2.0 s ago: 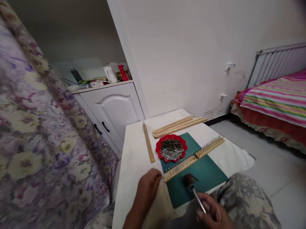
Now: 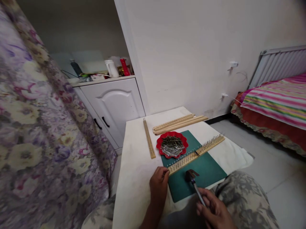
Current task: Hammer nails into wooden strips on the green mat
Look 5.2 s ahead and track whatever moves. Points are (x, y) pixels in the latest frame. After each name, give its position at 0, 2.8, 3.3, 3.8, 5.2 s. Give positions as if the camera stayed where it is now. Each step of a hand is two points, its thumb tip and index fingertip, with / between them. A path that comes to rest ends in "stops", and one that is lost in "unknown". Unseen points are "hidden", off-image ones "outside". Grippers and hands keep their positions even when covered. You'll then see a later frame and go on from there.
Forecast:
left hand: (168, 172)/(170, 173) (165, 148)/(166, 151) (163, 148)/(165, 150) (164, 170)/(164, 169) (166, 174)/(166, 175)

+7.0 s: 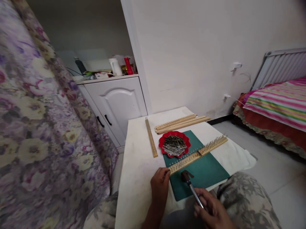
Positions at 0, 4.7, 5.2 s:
right hand: (193, 205)/(190, 195) (197, 209)/(194, 202) (197, 208)/(194, 201)

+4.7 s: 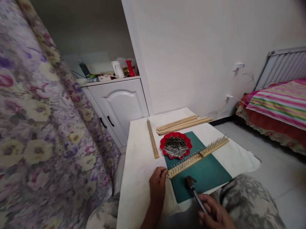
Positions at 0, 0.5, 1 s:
claw hammer: (196, 193) (195, 194) (190, 186)
right hand: (199, 212)/(196, 204) (198, 210)/(195, 203) (192, 201)/(188, 194)

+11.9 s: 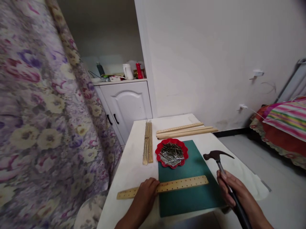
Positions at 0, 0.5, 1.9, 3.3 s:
claw hammer: (221, 170) (223, 172) (225, 175) (223, 175)
left hand: (156, 191)/(161, 185) (175, 155)/(179, 154) (216, 183)/(214, 182) (203, 172)/(204, 177)
right hand: (220, 173)/(218, 178) (223, 176)/(219, 181) (220, 179)/(220, 183) (224, 180)/(217, 180)

